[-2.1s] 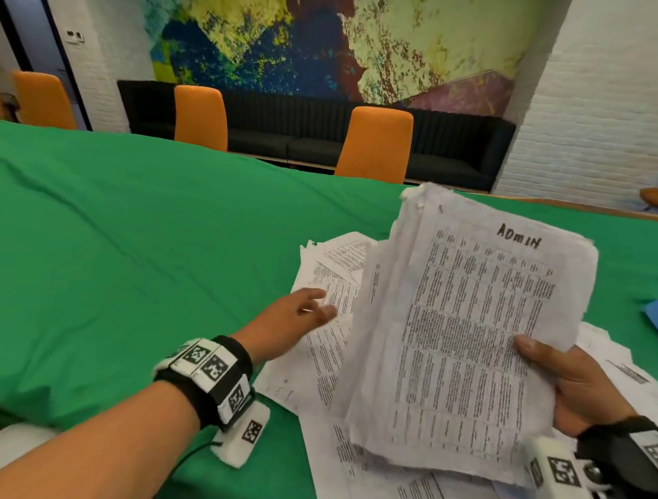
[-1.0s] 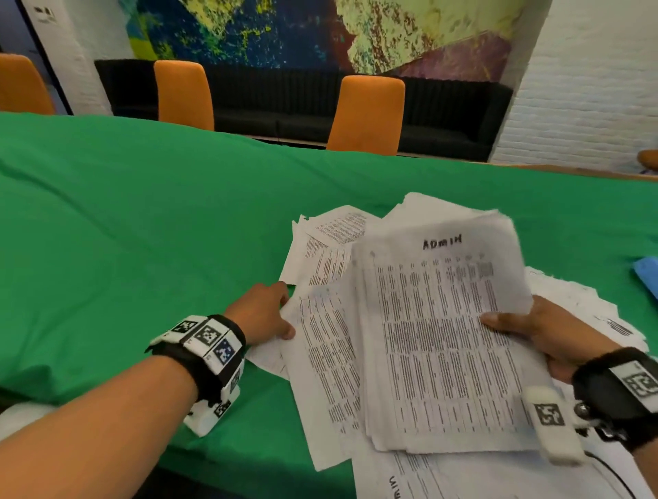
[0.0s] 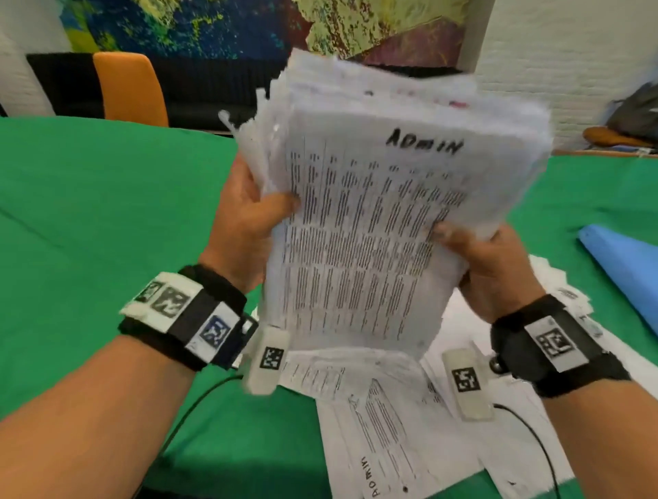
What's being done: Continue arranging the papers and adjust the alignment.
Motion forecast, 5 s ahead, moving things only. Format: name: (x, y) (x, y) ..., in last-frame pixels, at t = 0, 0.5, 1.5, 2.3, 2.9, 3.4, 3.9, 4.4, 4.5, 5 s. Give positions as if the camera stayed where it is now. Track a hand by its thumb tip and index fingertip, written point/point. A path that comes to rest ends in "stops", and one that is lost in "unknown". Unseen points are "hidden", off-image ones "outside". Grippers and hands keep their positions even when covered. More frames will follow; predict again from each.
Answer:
paper stack marked ADMIN: (370, 231) (415, 256) (510, 207) (369, 260) (347, 276) (349, 290) (347, 294) (354, 294) (354, 301) (354, 284)
bundle of printed table sheets: (314, 372) (314, 372) (277, 257) (279, 185) hidden hidden hidden hidden hidden hidden
left hand: (299, 205)/(296, 154) (278, 267)/(260, 282) (250, 252)/(253, 229) (307, 241)/(310, 217) (294, 231)/(262, 192) (295, 255)/(271, 213) (294, 272)/(251, 219) (287, 226)/(280, 153) (262, 267)/(241, 170) (324, 311)/(297, 262)
right hand: (429, 234)/(430, 201) (454, 243)/(450, 232) (555, 222)/(537, 199) (417, 250)/(409, 229) (398, 279)/(407, 251) (392, 298)/(391, 262) (382, 294)/(383, 281) (393, 309)/(385, 287) (398, 310)/(391, 287) (387, 304)/(385, 279)

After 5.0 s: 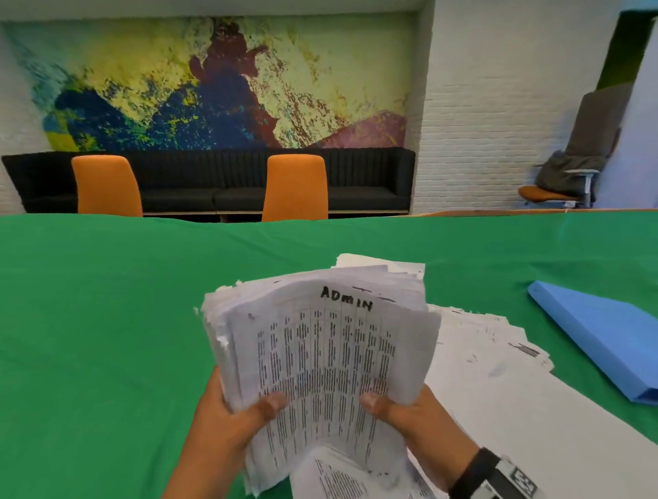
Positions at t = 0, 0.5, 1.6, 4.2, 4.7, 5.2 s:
paper stack marked ADMIN: (324, 376) (438, 309) (448, 360) (508, 351) (427, 432) (432, 432)
blank white sheet: (380, 265) (380, 265) (324, 282) (137, 438) stops
printed table sheet: hidden hidden hidden (333, 487) (290, 496) (297, 484)
printed table sheet: hidden hidden (333, 347) (209, 487) stops
left hand: (295, 411)/(268, 358) (278, 277)/(277, 281) (270, 284)/(268, 280) outside (294, 420)/(272, 373) (322, 419)/(318, 355)
right hand: (357, 394)/(353, 366) (459, 328)/(455, 319) (478, 373)/(471, 368) (536, 380)/(514, 382) (463, 449)/(446, 431) (469, 442)/(452, 421)

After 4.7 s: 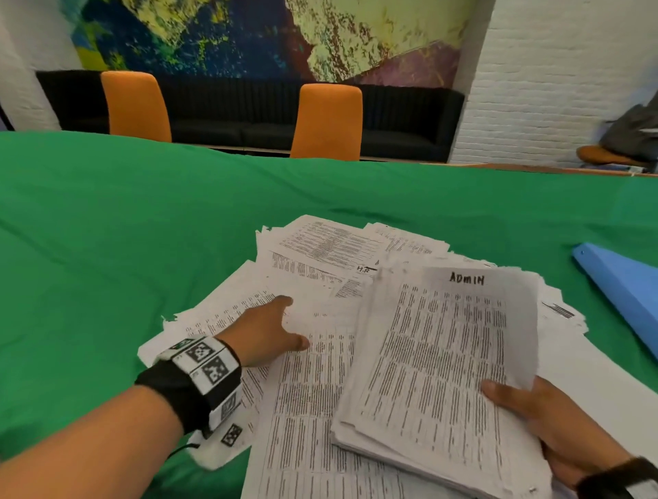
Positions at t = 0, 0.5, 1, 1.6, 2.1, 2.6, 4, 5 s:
paper stack marked ADMIN: (444, 370) (450, 371) (415, 343) (414, 314) (429, 303) (418, 316) (411, 291) (384, 254)
printed table sheet: (303, 406) (310, 399) (311, 340) (300, 301) (295, 277) (281, 284) (300, 313) hidden
left hand: (312, 343)/(294, 299) (339, 346)/(340, 289) (320, 252)/(327, 248) (313, 243)/(329, 247) (276, 236)/(283, 226) (294, 252)/(292, 233) (288, 228)/(315, 231) (301, 226)/(290, 187)
right hand: (480, 390)/(464, 372) (488, 385)/(472, 364) (447, 357)/(430, 333) (444, 331)/(433, 298) (451, 328)/(445, 296) (424, 335)/(421, 310) (440, 303)/(425, 290) (435, 265)/(432, 231)

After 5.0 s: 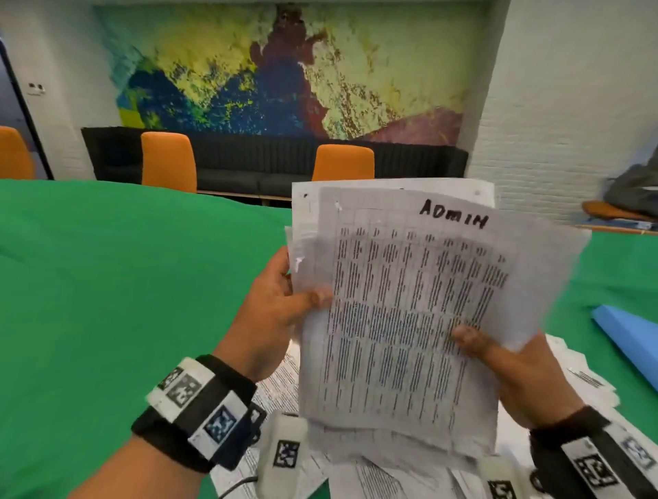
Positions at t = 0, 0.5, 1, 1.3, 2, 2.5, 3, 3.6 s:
paper stack marked ADMIN: (411, 324) (416, 307) (395, 344) (396, 355) (423, 381) (446, 361) (353, 373) (425, 383)
blank white sheet: (186, 406) (186, 406) (186, 406) (186, 406) (186, 406) (186, 406) (186, 406) (275, 397)
printed table sheet: (276, 396) (276, 396) (276, 396) (276, 396) (268, 434) (248, 437) hidden hidden
left hand: (333, 293)/(322, 256) (343, 346)/(346, 306) (335, 340)/(317, 303) (346, 335)/(322, 299) (227, 398)/(198, 378) (207, 357)/(213, 354) (277, 309)/(299, 288) (240, 386)/(224, 352)
right hand: (460, 336)/(457, 305) (458, 330)/(454, 293) (440, 359)/(436, 316) (454, 341)/(456, 304) (445, 376)/(449, 363) (465, 351)/(446, 323) (391, 370)/(381, 343) (453, 376)/(445, 359)

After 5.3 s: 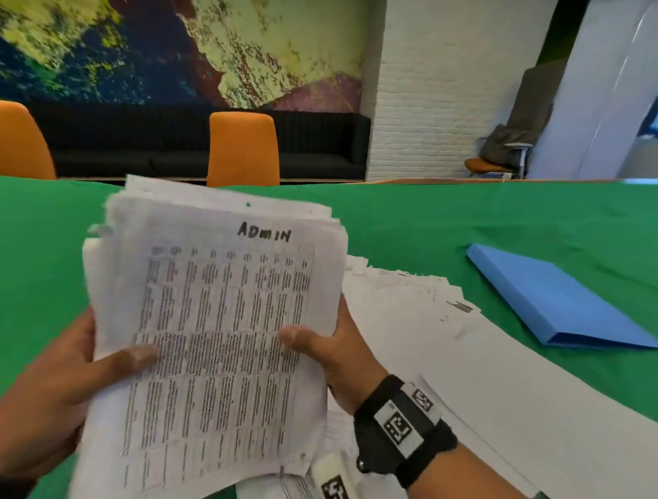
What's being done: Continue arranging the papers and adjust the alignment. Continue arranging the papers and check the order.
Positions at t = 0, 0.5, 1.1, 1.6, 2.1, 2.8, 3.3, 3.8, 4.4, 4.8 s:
paper stack marked ADMIN: hidden hidden hidden (458, 308) (458, 298) (479, 315) (473, 235) (346, 276) (270, 338) (275, 339)
bundle of forms marked 5 HR: (504, 401) (504, 401) (504, 401) (443, 419) (435, 408) (454, 406) (229, 290) (227, 438) (148, 335) hidden

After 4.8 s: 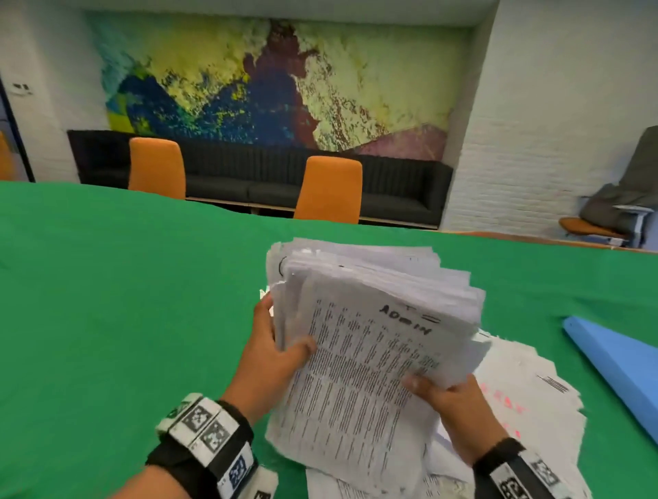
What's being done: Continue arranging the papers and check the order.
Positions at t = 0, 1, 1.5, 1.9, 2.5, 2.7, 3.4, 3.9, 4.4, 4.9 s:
paper stack marked ADMIN: (365, 370) (372, 351) (398, 311) (404, 334) (378, 355) (377, 358) (383, 363) (384, 360) (391, 364) (391, 368)
left hand: (314, 341)/(290, 294) (316, 355)/(306, 320) (327, 403)/(329, 356) (321, 342)/(338, 325) (344, 359)/(326, 331) (336, 356)/(318, 325) (315, 259)/(324, 235) (344, 319)/(305, 256) (342, 301)/(331, 262) (353, 304)/(332, 245)
right hand: (403, 380)/(405, 350) (401, 388)/(399, 364) (435, 367)/(420, 343) (437, 394)/(428, 369) (410, 386)/(414, 345) (422, 362)/(423, 330) (423, 362)/(427, 335) (436, 347)/(436, 330) (454, 319)/(479, 264) (451, 315)/(492, 261)

